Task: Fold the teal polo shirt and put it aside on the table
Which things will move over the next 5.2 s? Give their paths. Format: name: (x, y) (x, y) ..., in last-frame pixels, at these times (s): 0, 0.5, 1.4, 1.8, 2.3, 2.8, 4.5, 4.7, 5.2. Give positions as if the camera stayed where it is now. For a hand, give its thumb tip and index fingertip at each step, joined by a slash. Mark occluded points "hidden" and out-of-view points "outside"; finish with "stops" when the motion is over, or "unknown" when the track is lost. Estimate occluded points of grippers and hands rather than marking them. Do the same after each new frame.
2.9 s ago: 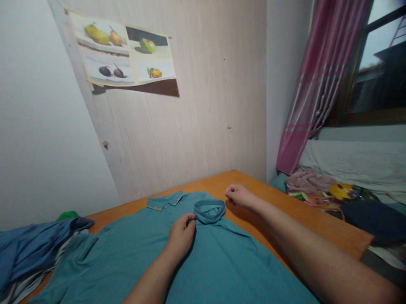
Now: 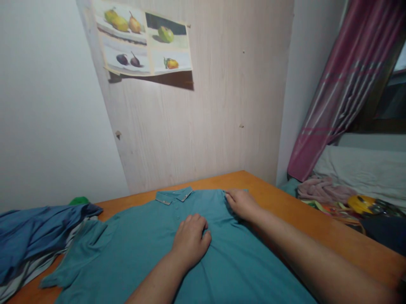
teal polo shirt: (187, 260) (183, 268) (181, 267) (180, 274) (175, 284) outside outside stops
left hand: (207, 233)/(207, 232) (202, 232)/(196, 233) (59, 281)/(70, 274) outside outside outside unknown
right hand: (227, 197)/(226, 191) (228, 209)/(231, 198) (229, 209)/(232, 199) (230, 208)/(233, 198) (220, 211)/(222, 200) (227, 248)/(225, 233) outside outside outside

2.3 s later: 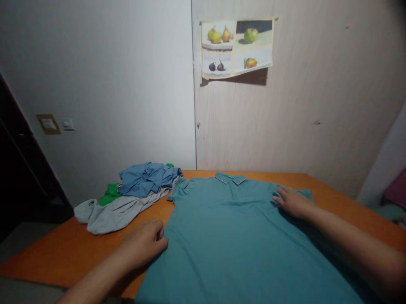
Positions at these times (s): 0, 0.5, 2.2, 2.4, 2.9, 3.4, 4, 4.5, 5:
teal polo shirt: (236, 230) (235, 237) (247, 252) (247, 253) (249, 253) (245, 239) (240, 222) (235, 219) (234, 219)
left hand: (164, 241)/(160, 241) (154, 238)/(151, 245) (164, 273)/(163, 263) (190, 274)/(190, 261) (194, 262)/(189, 258) (186, 242)/(178, 246) (249, 220)/(245, 220) (250, 221)/(249, 216) (251, 222)/(250, 216)
right hand: (275, 199)/(277, 192) (281, 225)/(279, 216) outside outside outside (346, 271)/(344, 263) (327, 219)/(330, 226) (303, 204)/(307, 205) (306, 196)/(313, 202)

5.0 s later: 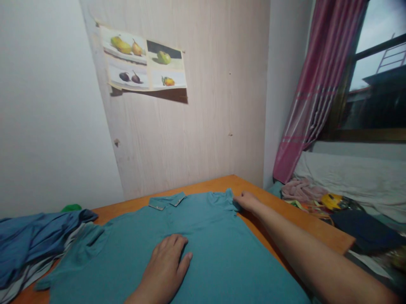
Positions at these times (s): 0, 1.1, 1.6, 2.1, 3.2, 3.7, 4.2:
teal polo shirt: (174, 258) (170, 259) (169, 261) (164, 265) (164, 269) (163, 267) (163, 265)
left hand: (189, 255)/(189, 246) (189, 258)/(190, 247) (189, 260)/(191, 248) (191, 261)/(191, 247) (193, 262)/(192, 247) (193, 261)/(191, 247) (183, 256)/(180, 247)
right hand: (234, 198)/(239, 202) (204, 202)/(209, 194) (189, 207)/(191, 199) (182, 207)/(184, 200) (172, 206)/(171, 205) (170, 210)/(173, 206) (160, 221)/(167, 209)

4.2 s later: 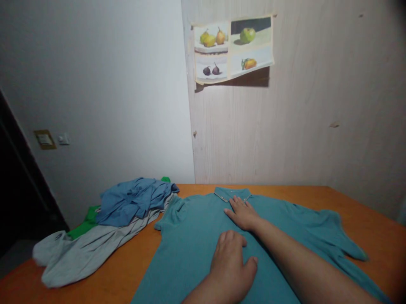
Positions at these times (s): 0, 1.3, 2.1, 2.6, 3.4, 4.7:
left hand: (253, 262)/(249, 250) (172, 202)/(178, 193) (166, 195)/(170, 190) (165, 199)/(161, 202) (170, 207)/(170, 211) (186, 213)/(181, 218)

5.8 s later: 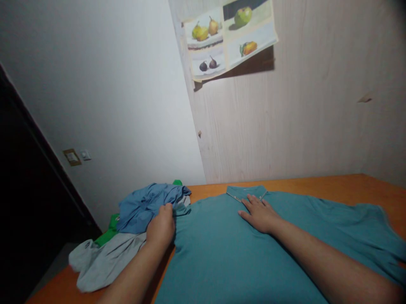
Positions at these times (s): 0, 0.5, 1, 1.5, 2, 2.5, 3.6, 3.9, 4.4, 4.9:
teal polo shirt: (244, 262) (245, 261) (246, 260) (246, 261) (245, 259) (245, 256) (255, 248) (255, 250) (255, 247) (260, 249)
left hand: (170, 216)/(172, 214) (184, 215)/(190, 205) (171, 205)/(174, 209) (224, 214)/(217, 204) (235, 205)/(227, 197) (238, 191)/(237, 195) (264, 208)/(255, 198) stops

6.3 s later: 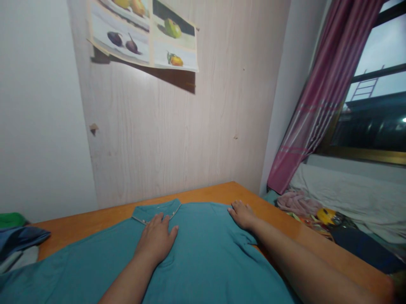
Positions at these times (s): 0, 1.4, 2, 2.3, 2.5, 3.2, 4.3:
teal polo shirt: (171, 277) (174, 294) outside outside outside outside outside
left hand: (176, 227)/(167, 217) (167, 216)/(162, 210) (121, 290)/(115, 262) outside outside outside outside
right hand: (228, 209)/(231, 204) (188, 250)/(196, 226) (187, 250)/(195, 228) (188, 250)/(196, 228) stops

